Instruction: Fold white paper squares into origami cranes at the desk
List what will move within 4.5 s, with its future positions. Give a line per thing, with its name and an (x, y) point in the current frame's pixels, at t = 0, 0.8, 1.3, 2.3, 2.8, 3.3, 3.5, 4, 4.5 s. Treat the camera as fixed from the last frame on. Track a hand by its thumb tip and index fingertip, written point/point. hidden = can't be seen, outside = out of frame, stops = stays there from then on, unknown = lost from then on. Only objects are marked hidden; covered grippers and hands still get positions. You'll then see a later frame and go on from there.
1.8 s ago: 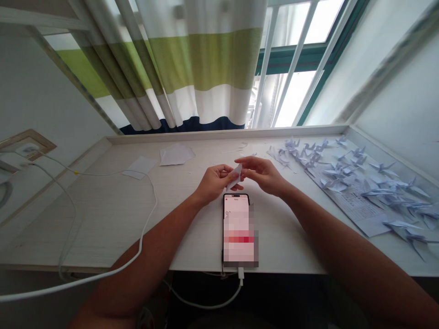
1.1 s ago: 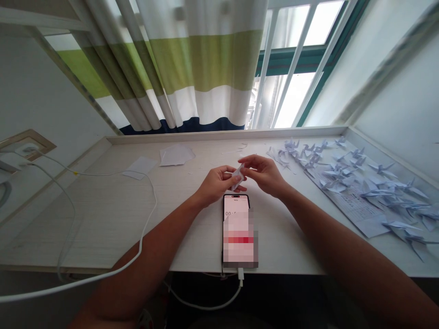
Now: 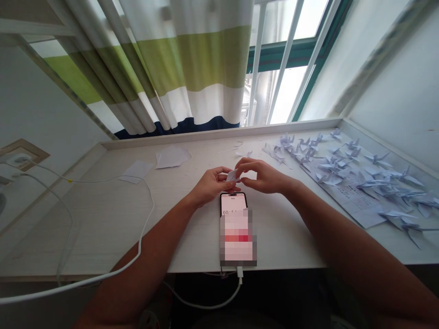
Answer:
partly folded white origami paper: (232, 176) (237, 198) (238, 201) (233, 171) (231, 174) (231, 178) (229, 169) (233, 163) (234, 174)
left hand: (241, 183)/(235, 174) (235, 205)/(241, 196) (237, 210)/(244, 200) (241, 181)/(235, 175) (238, 182)/(232, 177) (237, 179)/(234, 180) (233, 168)/(229, 170) (237, 169)/(228, 169) (240, 174)/(230, 177)
right hand: (239, 181)/(233, 181) (244, 205)/(239, 203) (241, 204)/(242, 207) (234, 175)/(234, 165) (235, 175)/(234, 167) (239, 183)/(241, 183) (242, 170)/(243, 165) (232, 164)/(230, 170) (237, 164)/(235, 171)

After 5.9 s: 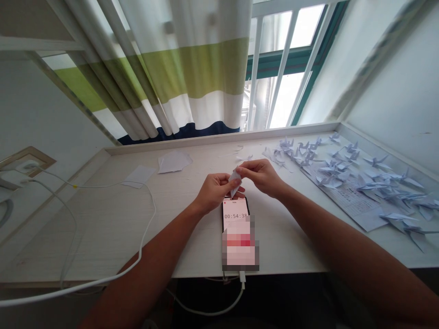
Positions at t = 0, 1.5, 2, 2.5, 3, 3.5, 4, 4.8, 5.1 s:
partly folded white origami paper: (235, 182) (234, 170) (236, 169) (235, 170) (230, 172) (230, 168) (232, 172) stops
left hand: (244, 178)/(241, 184) (242, 177)/(239, 184) (233, 167)/(238, 174) (236, 171)/(233, 174) (232, 168)/(231, 174) (231, 170)/(224, 160) (233, 171)/(228, 169) (232, 174)/(235, 171) (232, 171)/(230, 171)
right hand: (235, 169)/(235, 176) (235, 165)/(236, 176) (235, 167)/(235, 171) (233, 169)/(235, 175) (234, 169)/(230, 165) (232, 170)/(237, 168) (233, 170)/(233, 168) (235, 169)/(240, 168) (233, 172)/(241, 166)

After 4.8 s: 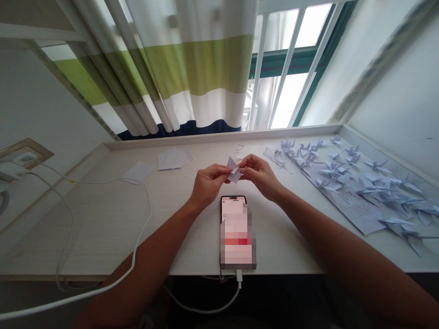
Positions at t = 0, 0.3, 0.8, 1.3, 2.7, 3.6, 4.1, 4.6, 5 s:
left hand: (232, 173)/(235, 170) (232, 170)/(230, 170) (235, 172)/(225, 163) (226, 162)/(227, 164) (231, 171)/(226, 166) (227, 170)/(234, 168) (233, 177)/(234, 167) (234, 175)/(233, 168) (233, 172)/(232, 170)
right hand: (235, 168)/(241, 167) (234, 171)/(241, 166) (233, 172)/(239, 166) (234, 171)/(239, 163) (235, 170)/(233, 166) (234, 176)/(230, 177) (235, 170)/(236, 171) (233, 174)/(235, 175) (230, 174)/(232, 173)

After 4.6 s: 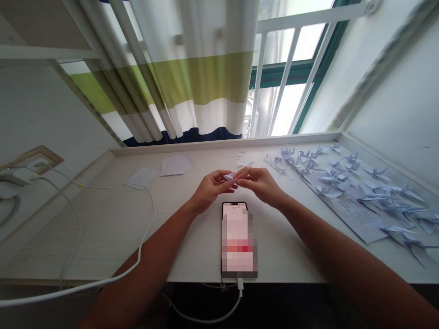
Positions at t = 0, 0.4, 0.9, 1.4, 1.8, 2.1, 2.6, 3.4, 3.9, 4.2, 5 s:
right hand: (234, 181)/(236, 182) (231, 180)/(233, 180) (233, 178)/(233, 177) (233, 180)/(231, 178) (235, 180)/(232, 182) (233, 180)/(230, 183) (225, 186)/(226, 177) (234, 180)/(230, 179) (236, 179)/(232, 180) (237, 177)/(235, 180) (233, 180)/(232, 181)

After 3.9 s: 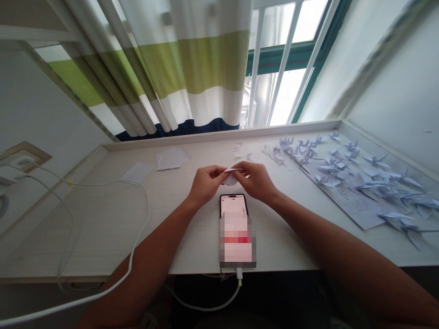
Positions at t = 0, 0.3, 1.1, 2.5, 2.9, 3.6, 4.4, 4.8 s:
left hand: (234, 171)/(231, 171) (233, 171)/(231, 170) (237, 174)/(231, 172) (234, 172)/(227, 170) (235, 173)/(231, 173) (226, 176)/(224, 172) (222, 178)/(223, 177) (226, 178)/(226, 180)
right hand: (233, 171)/(230, 172) (234, 169)/(232, 172) (231, 172)/(230, 173) (230, 173)/(229, 171) (231, 171)/(229, 165) (232, 180)/(224, 176) (233, 178)/(231, 182) (233, 178)/(232, 181)

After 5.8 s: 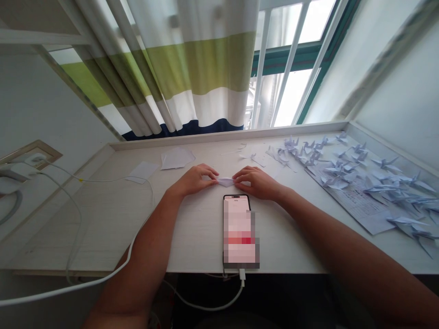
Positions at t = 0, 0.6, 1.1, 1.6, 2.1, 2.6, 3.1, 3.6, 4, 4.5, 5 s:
partly folded white origami paper: (225, 182) (226, 179) (227, 180) (227, 180) (227, 180) (228, 182) (223, 164) (230, 171) (233, 177) (232, 177) (232, 174)
left hand: (219, 182)/(218, 183) (220, 180)/(222, 177) (221, 180)/(223, 181) (220, 179)/(221, 181) (220, 178)/(223, 178) (222, 179)/(223, 179) (233, 167)/(234, 167) (240, 178)/(240, 182) (243, 184)/(243, 189) (240, 185)/(240, 190) (240, 179)/(238, 184)
right hand: (236, 185)/(232, 186) (234, 180)/(234, 180) (234, 179)/(233, 181) (235, 177)/(233, 179) (235, 178)/(232, 177) (236, 183)/(236, 182) (227, 170)/(233, 169) (234, 165)/(233, 166) (234, 166)/(235, 170) (236, 167)/(239, 172) (235, 170)/(240, 176)

